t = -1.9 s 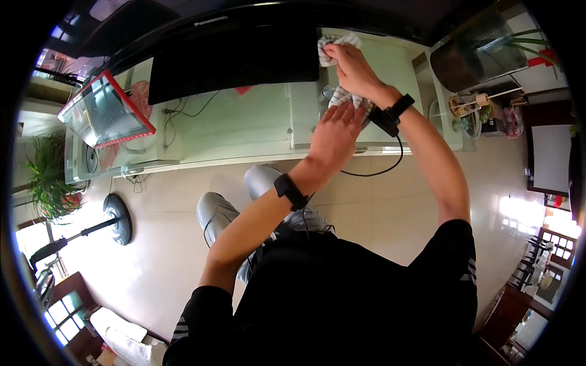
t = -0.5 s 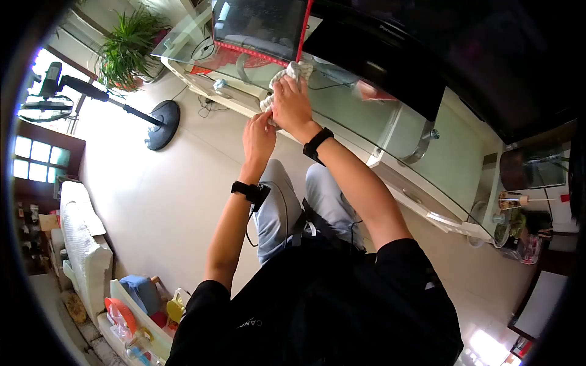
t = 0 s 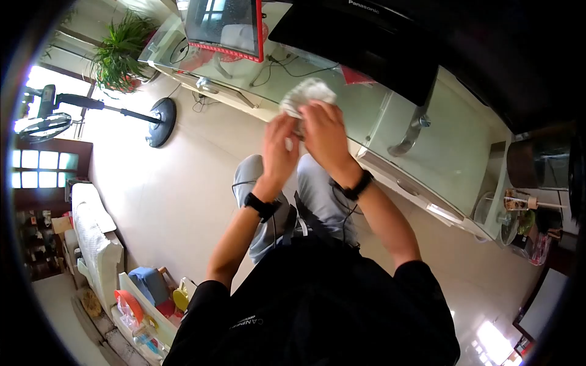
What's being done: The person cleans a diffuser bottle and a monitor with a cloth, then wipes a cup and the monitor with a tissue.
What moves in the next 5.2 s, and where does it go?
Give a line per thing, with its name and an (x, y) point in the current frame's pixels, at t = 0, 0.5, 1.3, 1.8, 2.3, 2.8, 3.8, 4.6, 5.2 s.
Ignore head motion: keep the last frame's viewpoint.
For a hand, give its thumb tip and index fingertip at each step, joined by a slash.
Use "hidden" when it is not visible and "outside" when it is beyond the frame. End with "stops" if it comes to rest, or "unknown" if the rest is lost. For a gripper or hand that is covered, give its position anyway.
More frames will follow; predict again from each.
white striped cloth: (308, 95) (460, 188) (461, 183) (375, 125) (277, 78) (260, 71) (260, 80) (262, 77) (244, 74)
left hand: (292, 135)/(293, 119) (434, 214)/(443, 197) (444, 203)/(448, 190) (355, 149)/(358, 135) (258, 100)/(260, 91) (238, 99)/(244, 88) (179, 67)/(175, 55) (183, 38)/(182, 28) (220, 95)/(230, 77)
right hand: (306, 125)/(303, 111) (442, 199)/(456, 197) (451, 192)/(462, 191) (358, 143)/(377, 132) (279, 91)/(292, 79) (264, 80)/(278, 67) (263, 80)/(273, 61) (265, 81)/(276, 61) (239, 82)/(253, 64)

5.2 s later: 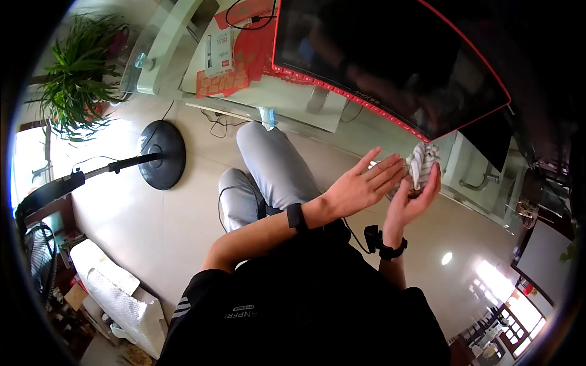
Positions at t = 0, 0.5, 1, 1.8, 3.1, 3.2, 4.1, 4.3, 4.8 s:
white striped cloth: (418, 167) (343, 131) (201, 86) (168, 165) (217, 212) (226, 199) (289, 202) (322, 206) (257, 191)
left hand: (379, 187)/(402, 171) (316, 165)/(325, 144) (207, 130)/(193, 110) (169, 181)/(155, 179) (163, 214)/(155, 191) (189, 206)/(180, 178) (285, 232)/(271, 225) (329, 255)/(325, 238) (270, 219)/(246, 223)
right hand: (412, 178)/(436, 164) (331, 150)/(361, 124) (195, 111)/(206, 75) (169, 150)/(165, 131) (267, 216)/(264, 204) (270, 220)/(261, 202) (336, 207)/(328, 185) (335, 212)/(343, 177) (305, 212)/(316, 212)

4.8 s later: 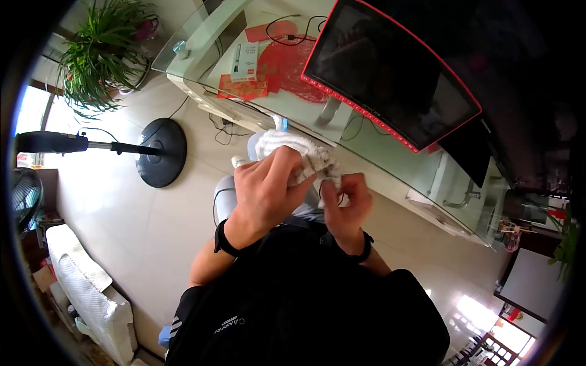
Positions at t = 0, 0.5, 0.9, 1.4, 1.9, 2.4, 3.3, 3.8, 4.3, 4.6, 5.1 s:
white striped cloth: (295, 154) (322, 162) (364, 168) (401, 177) (405, 180) (412, 185) (473, 145) (466, 118) (469, 100) (423, 68) (355, 40)
red-framed monitor: (391, 73) (391, 73) (391, 73) (389, 75) (389, 76) (391, 78) (384, 84) (378, 85) (380, 84) stops
left hand: (308, 173)/(294, 166) (334, 218)/(340, 210) (294, 140)/(300, 115) (316, 27)/(319, 33) (318, 26)/(332, 36) (318, 24)/(333, 31) (309, 35)/(327, 47) (298, 44)/(317, 56) (300, 46)/(307, 69) (290, 51)/(303, 54) (294, 51)/(310, 46)
right hand: (327, 184)/(337, 183) (377, 199)/(332, 169) (424, 194)/(389, 146) (442, 206)/(428, 166) (443, 208)/(432, 172) (447, 212)/(439, 177) (476, 132)/(474, 131) (448, 89)/(456, 93) (444, 73)/(453, 73) (374, 40)/(385, 36) (288, 29)/(298, 13)

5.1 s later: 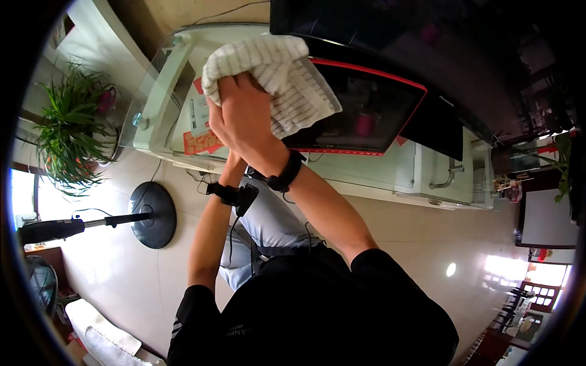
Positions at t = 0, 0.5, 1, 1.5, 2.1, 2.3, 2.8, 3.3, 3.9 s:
white striped cloth: (273, 82) (349, 91) (473, 104) (409, 83) (399, 124) (398, 126) (407, 128) (381, 113) (282, 89)
left hand: (232, 103)/(246, 91) (229, 110)/(242, 98) (225, 109)/(229, 99) (221, 112)/(226, 98) (222, 110)/(229, 95) (221, 110)/(228, 96) (224, 108)/(233, 94) (224, 109)/(230, 97) (227, 113)/(242, 98)
right hand: (211, 96)/(214, 78) (441, 81)/(410, 48) (473, 96)/(473, 84) (389, 85)/(391, 72) (415, 112)/(414, 101) (413, 119)/(411, 107) (398, 130)/(411, 113) (340, 93)/(354, 87) (224, 117)/(231, 90)

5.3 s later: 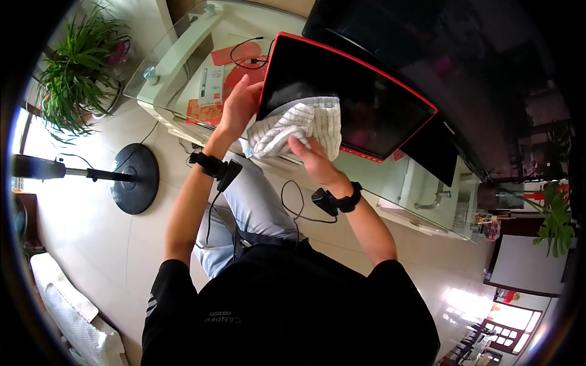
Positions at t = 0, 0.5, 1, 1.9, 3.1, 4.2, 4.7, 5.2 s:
white striped cloth: (295, 128) (314, 159) (327, 172) (415, 137) (293, 98) (292, 176) (293, 209) (323, 177)
left hand: (248, 75)/(281, 83) (219, 106)/(244, 89) (312, 161)/(316, 144) (256, 59)/(270, 54) (238, 74)/(275, 76) (258, 181)/(267, 168) (253, 228)/(253, 209) (331, 233)/(332, 188)
right hand: (293, 137)/(277, 135) (376, 139)/(337, 121) (382, 185)/(348, 152) (398, 116)/(413, 119) (237, 115)/(247, 88) (355, 172)/(309, 156) (339, 224)/(340, 207) (302, 243)/(341, 169)

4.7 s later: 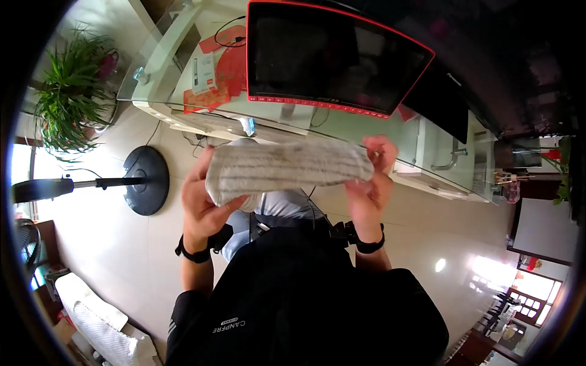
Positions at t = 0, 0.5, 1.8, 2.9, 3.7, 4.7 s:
white striped cloth: (287, 168) (314, 127) (428, 66) (419, 134) (331, 99) (283, 129)
red-framed monitor: (335, 58) (335, 58) (331, 59) (337, 59) (335, 60) (321, 53)
left hand: (247, 195)/(245, 174) (328, 184)/(327, 138) (230, 31)/(246, 24) (228, 33)/(246, 28) (239, 32)/(256, 23) (279, 158)/(267, 125)
right hand: (342, 180)/(341, 161) (301, 205)/(337, 120) (432, 83)/(433, 88) (418, 135)/(431, 127) (316, 113)/(338, 94) (297, 132)/(295, 106)

